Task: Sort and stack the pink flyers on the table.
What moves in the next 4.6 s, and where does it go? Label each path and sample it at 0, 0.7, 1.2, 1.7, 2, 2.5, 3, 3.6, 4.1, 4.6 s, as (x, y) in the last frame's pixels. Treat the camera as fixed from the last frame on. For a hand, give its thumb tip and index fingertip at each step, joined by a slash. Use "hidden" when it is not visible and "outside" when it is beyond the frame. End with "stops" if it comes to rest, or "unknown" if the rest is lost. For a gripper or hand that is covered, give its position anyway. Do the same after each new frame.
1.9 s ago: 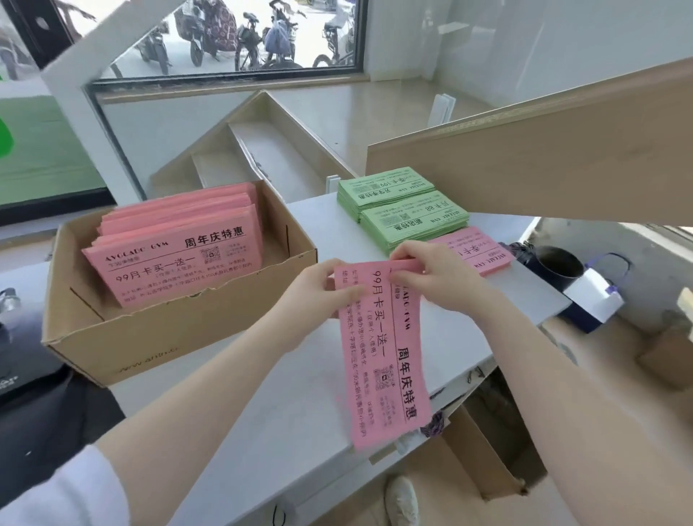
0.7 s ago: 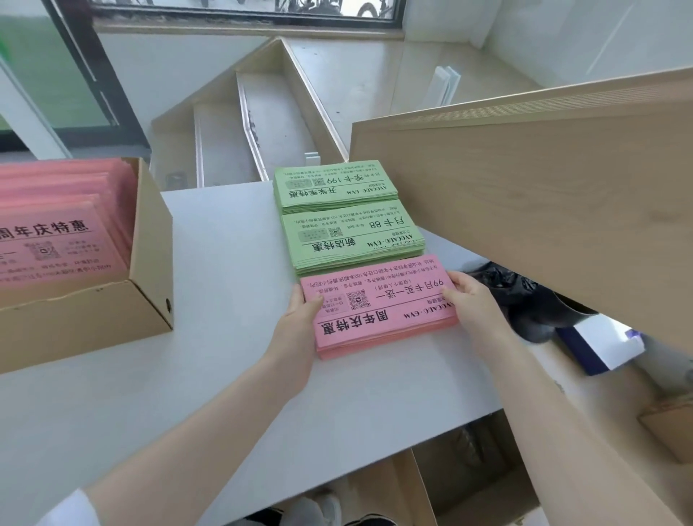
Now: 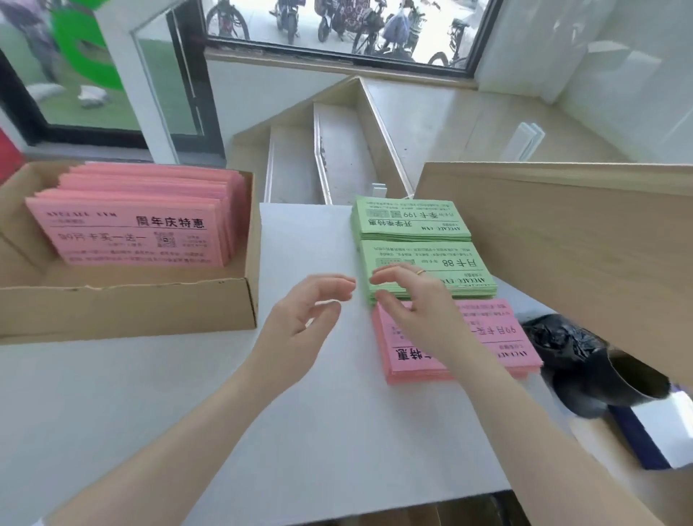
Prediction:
pink anniversary flyer bundle: (128, 231) (128, 231) (128, 231) (149, 242) (148, 244) (141, 242) (131, 372) (160, 417) (191, 396) (223, 387)
left hand: (338, 302)/(359, 293) (75, 211)/(104, 176) (81, 217)/(101, 171) (82, 221)/(99, 171) (83, 223)/(102, 175) (61, 228)/(77, 210) outside/(17, 347) (26, 463)/(36, 421) (55, 444)/(76, 403) (96, 386)/(96, 376)
right hand: (376, 293)/(368, 283) (129, 227)/(120, 196) (161, 234)/(140, 200) (180, 234)/(162, 206) (163, 227)/(157, 206) (147, 219)/(148, 210) (120, 351)/(128, 334) (210, 439)/(202, 419) (217, 427)/(213, 400) (259, 425)/(278, 390)

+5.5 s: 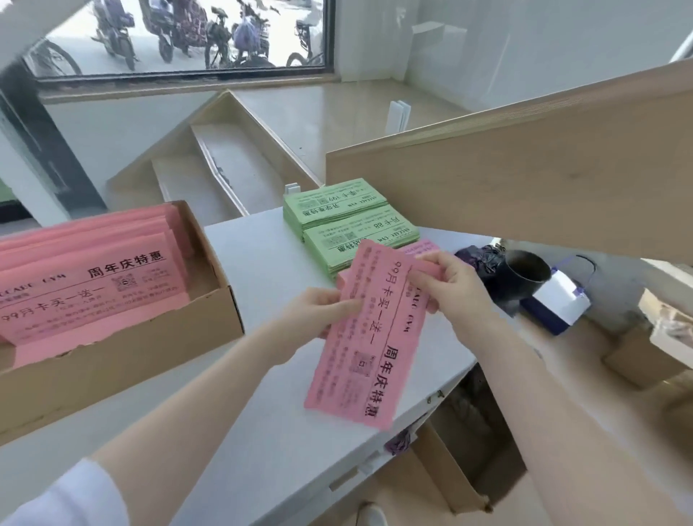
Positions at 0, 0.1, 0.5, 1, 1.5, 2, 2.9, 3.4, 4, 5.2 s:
pink anniversary flyer bundle: (370, 334) (390, 300) (410, 262) (403, 275) (400, 276) (406, 270) stops
loose pink flyer sheet: (103, 329) (103, 329) (103, 329) (103, 329) (103, 329) (103, 329) (103, 329) (126, 355) (126, 363) hidden
left hand: (362, 306)/(371, 306) (370, 313)/(376, 309) (353, 259)/(356, 259) (357, 282)/(353, 264) (364, 286)/(350, 264) (189, 274)/(206, 260) (14, 290)/(39, 235) (40, 279)/(96, 255) (56, 292)/(88, 270) (40, 292)/(51, 264)
right hand: (408, 274)/(409, 269) (434, 258)/(436, 252) (454, 251)/(454, 250) (448, 259)/(440, 251) (445, 256)/(442, 241) (243, 252)/(227, 260) (129, 275)/(108, 261) (150, 318)/(182, 313) (118, 325)/(155, 307) (144, 256)/(122, 248)

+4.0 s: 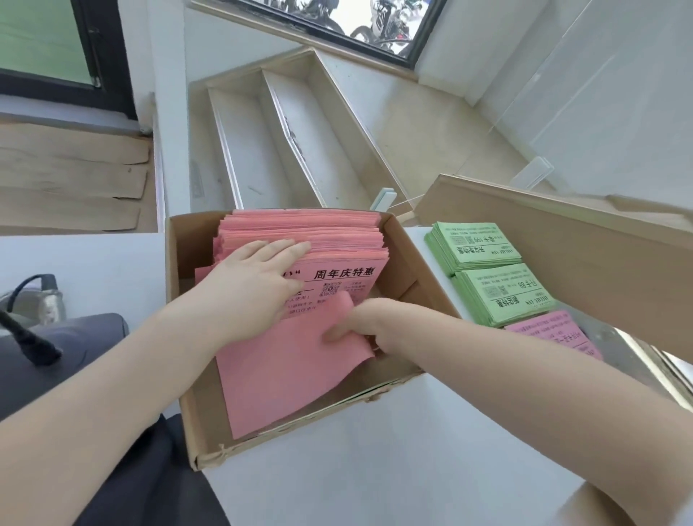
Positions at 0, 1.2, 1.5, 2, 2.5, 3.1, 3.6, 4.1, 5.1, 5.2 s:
pink 365 annual-card flyer bundle: hidden (313, 294) (319, 302) (415, 343) (453, 500) (484, 508) (485, 474) (600, 520) (576, 417) (575, 416)
left hand: (298, 296)/(316, 274) (270, 286)/(293, 261) (280, 306)/(288, 289) (404, 327)/(404, 312) (444, 490)/(424, 454) outside (436, 498)/(456, 475) (610, 457)/(612, 443) (561, 432)/(540, 406) (563, 443)/(547, 411)
right hand: (325, 339)/(341, 320) (362, 271)/(353, 260) (351, 292)/(347, 285) (465, 312)/(468, 303) (503, 455)/(504, 456) (527, 507)/(534, 488) (513, 481)/(505, 454) (647, 469)/(636, 435) (615, 412)/(607, 408) (615, 408)/(604, 404)

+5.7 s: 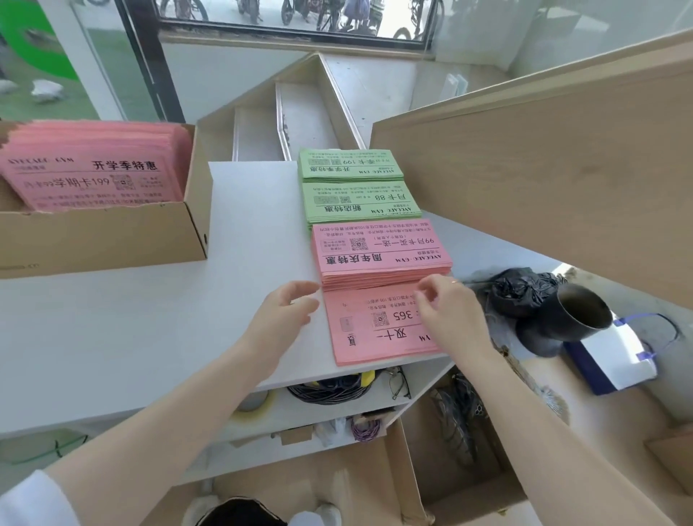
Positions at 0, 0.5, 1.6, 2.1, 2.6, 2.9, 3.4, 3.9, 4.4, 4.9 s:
pink 199 school-season flyer bundle: (92, 177) (92, 177) (87, 185) (62, 167) (75, 285) (100, 318) (117, 313) (148, 299) (191, 287) (386, 298)
left hand: (316, 301)/(324, 288) (93, 175)/(118, 171) (31, 173)/(36, 122) outside outside outside (36, 337)/(7, 333) (71, 274)/(75, 280) (156, 231)/(151, 241) (295, 312)/(304, 314)
right hand: (416, 289)/(416, 285) (169, 208)/(154, 211) (114, 178)/(106, 165) (74, 148)/(76, 142) (147, 261)/(135, 248) (145, 320)/(141, 297) (153, 321)/(133, 308) (189, 281)/(180, 269) (157, 228)/(137, 222) (417, 277)/(418, 268)

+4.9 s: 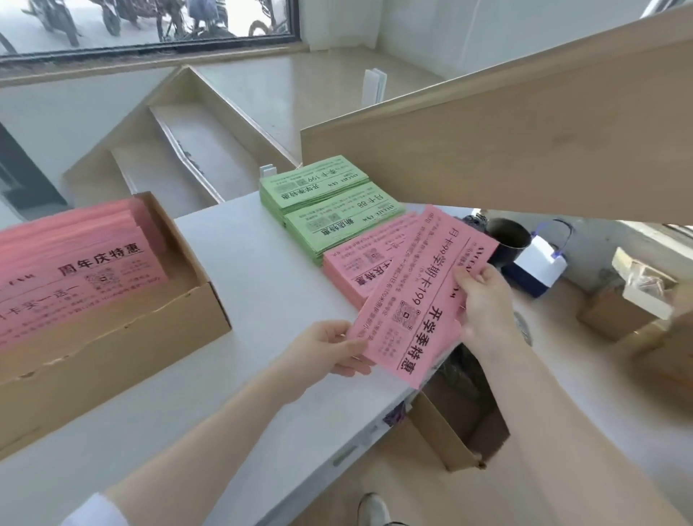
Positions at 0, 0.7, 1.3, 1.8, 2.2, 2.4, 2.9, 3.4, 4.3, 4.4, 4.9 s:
pink 199 school-season flyer bundle: (424, 295) (426, 311) (422, 312) (441, 297) stops
pink anniversary flyer bundle: (81, 282) (81, 282) (81, 282) (81, 282) (81, 282) (81, 282) (67, 308) (42, 308) (175, 464) (169, 456) (176, 456)
left hand: (365, 344)/(375, 343) (373, 317)/(376, 328) (367, 320)/(376, 334) (250, 318)/(264, 323) outside outside outside outside outside outside (84, 471)/(81, 464)
right hand: (455, 268)/(451, 260) (483, 286)/(479, 280) (476, 285)/(474, 272) (287, 294)/(277, 299) (51, 281)/(40, 280) (41, 280)/(6, 260) (74, 292)/(49, 277) (47, 289)/(47, 287) (235, 463)/(221, 448) (239, 450)/(224, 441) (238, 397)/(256, 344)

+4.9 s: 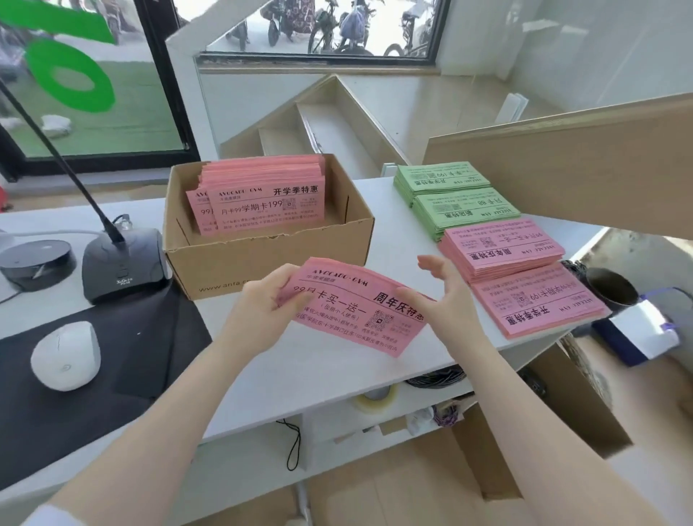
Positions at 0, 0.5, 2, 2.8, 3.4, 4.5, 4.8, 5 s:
pink anniversary flyer bundle: (355, 306) (431, 293) (525, 300) (542, 298) stops
pink 199 school-season flyer bundle: (263, 206) (263, 206) (263, 206) (263, 206) (263, 206) (317, 285) (324, 332) (337, 333)
left hand: (308, 293)/(317, 283) (414, 256)/(413, 251) (497, 299)/(496, 273) (350, 228)/(365, 224) (217, 186)/(231, 165) (282, 279)/(281, 262) (273, 336)/(268, 324) (280, 348)/(278, 329)
right hand: (397, 286)/(413, 258) (455, 243)/(453, 238) (581, 289)/(577, 278) (378, 212)/(368, 208) (280, 200)/(253, 180) (351, 264)/(346, 260) (376, 317)/(382, 311) (400, 325)/(400, 314)

